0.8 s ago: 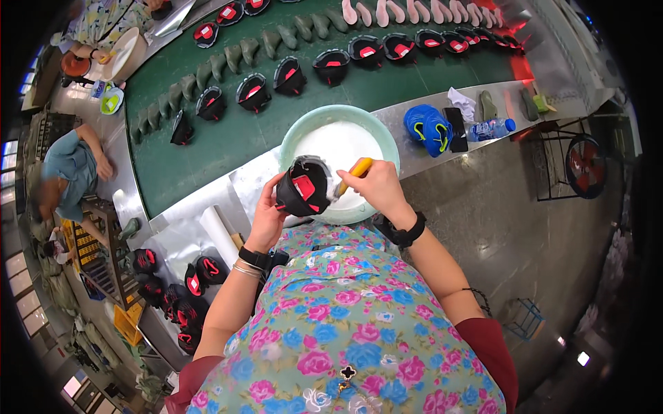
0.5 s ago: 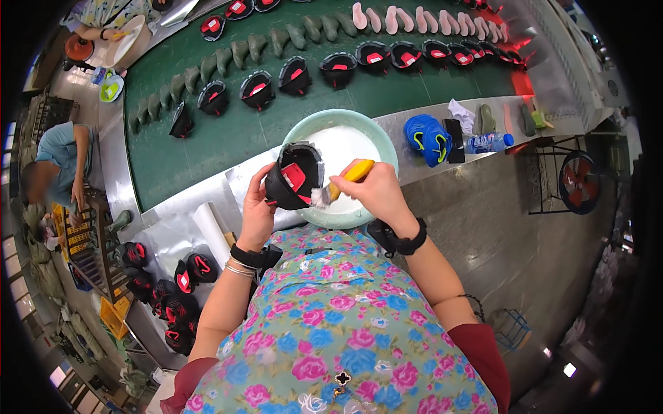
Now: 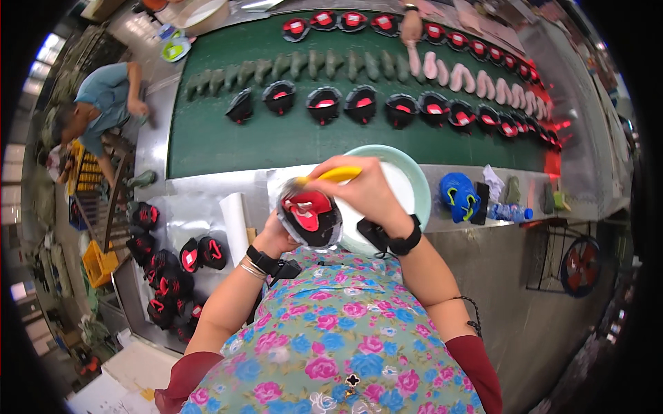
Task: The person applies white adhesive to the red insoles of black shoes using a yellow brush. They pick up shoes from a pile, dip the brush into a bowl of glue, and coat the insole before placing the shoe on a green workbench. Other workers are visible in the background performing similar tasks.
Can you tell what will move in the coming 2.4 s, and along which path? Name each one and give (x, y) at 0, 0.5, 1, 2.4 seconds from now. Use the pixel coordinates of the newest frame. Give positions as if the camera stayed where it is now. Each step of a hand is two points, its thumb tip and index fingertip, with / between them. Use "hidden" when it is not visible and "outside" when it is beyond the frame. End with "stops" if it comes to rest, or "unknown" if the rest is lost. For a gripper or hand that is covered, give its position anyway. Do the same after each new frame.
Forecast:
black shoe upper with red lining: (309, 215) (224, 157) (239, 118) (239, 118)
yellow glue brush: (329, 177) (328, 164) (322, 167) (293, 213)
black shoe upper with red lining: (191, 256) (191, 256) (191, 256) (271, 198)
left hand: (293, 195)/(315, 196) (213, 167)/(206, 161) (224, 160)/(226, 158) (270, 221)/(252, 177)
right hand: (316, 186)/(317, 177) (325, 159)/(332, 166) (322, 152)/(328, 164) (286, 234)/(278, 214)

